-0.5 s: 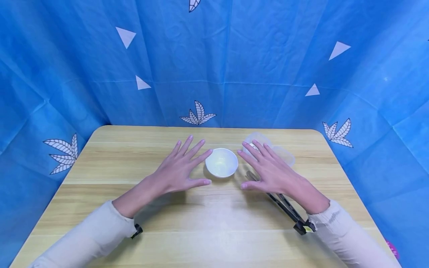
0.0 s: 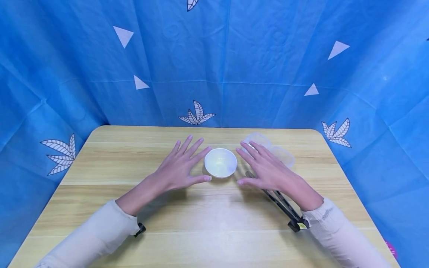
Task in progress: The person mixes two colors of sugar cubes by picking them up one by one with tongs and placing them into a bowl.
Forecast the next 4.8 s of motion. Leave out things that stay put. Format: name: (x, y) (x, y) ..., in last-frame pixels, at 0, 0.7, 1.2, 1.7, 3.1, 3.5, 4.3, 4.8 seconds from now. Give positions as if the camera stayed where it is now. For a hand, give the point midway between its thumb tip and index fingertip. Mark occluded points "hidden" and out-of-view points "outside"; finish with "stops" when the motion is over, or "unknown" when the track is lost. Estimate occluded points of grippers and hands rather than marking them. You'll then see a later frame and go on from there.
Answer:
right hand: (235, 165) (233, 162) (233, 157) (232, 157) (232, 158) (231, 160) stops

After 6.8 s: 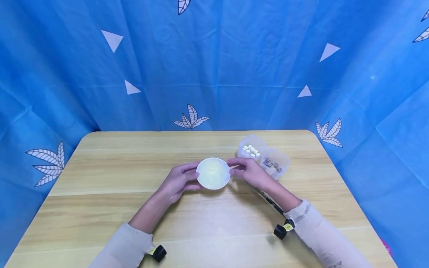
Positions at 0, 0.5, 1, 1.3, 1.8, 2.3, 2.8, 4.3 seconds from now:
right hand: (225, 167) (233, 168) (241, 171) (247, 175) (253, 179) (258, 182) (262, 185) (266, 195)

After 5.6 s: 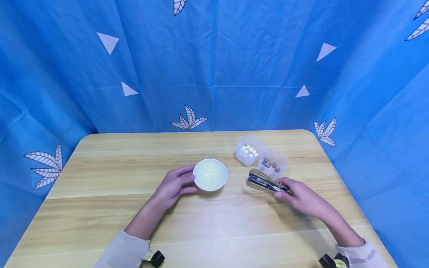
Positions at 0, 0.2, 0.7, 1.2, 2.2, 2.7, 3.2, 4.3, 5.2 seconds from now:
metal tongs with black grips: (285, 191) (287, 187) (297, 175) (303, 166) (309, 157) (306, 157) (300, 155) (299, 158) (306, 163)
right hand: (273, 188) (275, 185) (283, 176) (290, 166) (295, 159) (293, 158) (289, 157) (288, 160) (292, 161)

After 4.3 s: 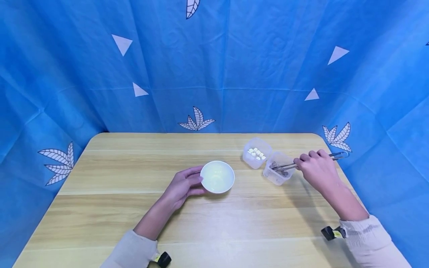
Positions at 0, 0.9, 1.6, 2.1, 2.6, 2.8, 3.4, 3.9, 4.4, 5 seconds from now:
metal tongs with black grips: (308, 162) (316, 167) (315, 164) (310, 164) (301, 164) (295, 163) (279, 165) (267, 171) stops
brown sugar cube: (272, 166) (276, 159) (274, 152) (270, 148) (260, 149) (255, 150) (240, 155) (228, 165) (226, 168) (212, 182)
right hand: (296, 164) (301, 165) (301, 161) (297, 159) (287, 159) (283, 159) (267, 163) (254, 170) (252, 172) (254, 168)

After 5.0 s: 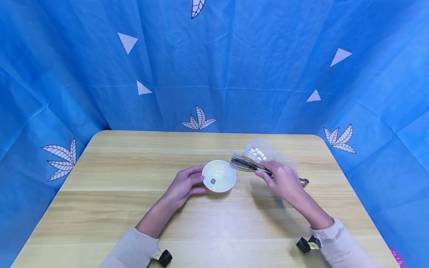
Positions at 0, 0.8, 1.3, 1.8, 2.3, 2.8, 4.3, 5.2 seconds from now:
metal tongs with black grips: (268, 171) (284, 165) (296, 161) (307, 162) (315, 164) (317, 165) (308, 164) (304, 159)
right hand: (256, 168) (273, 162) (284, 159) (295, 160) (301, 161) (303, 164) (296, 167) (294, 162)

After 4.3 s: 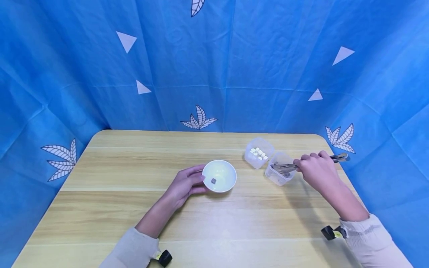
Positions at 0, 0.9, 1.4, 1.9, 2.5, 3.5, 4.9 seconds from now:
metal tongs with black grips: (309, 164) (304, 159) (308, 161) (313, 163) (321, 161) (304, 158) (273, 165)
brown sugar cube: hidden hidden hidden (273, 164) (279, 160) (259, 155) (216, 183)
right hand: (296, 167) (294, 163) (297, 162) (301, 161) (307, 159) (289, 156) (260, 165)

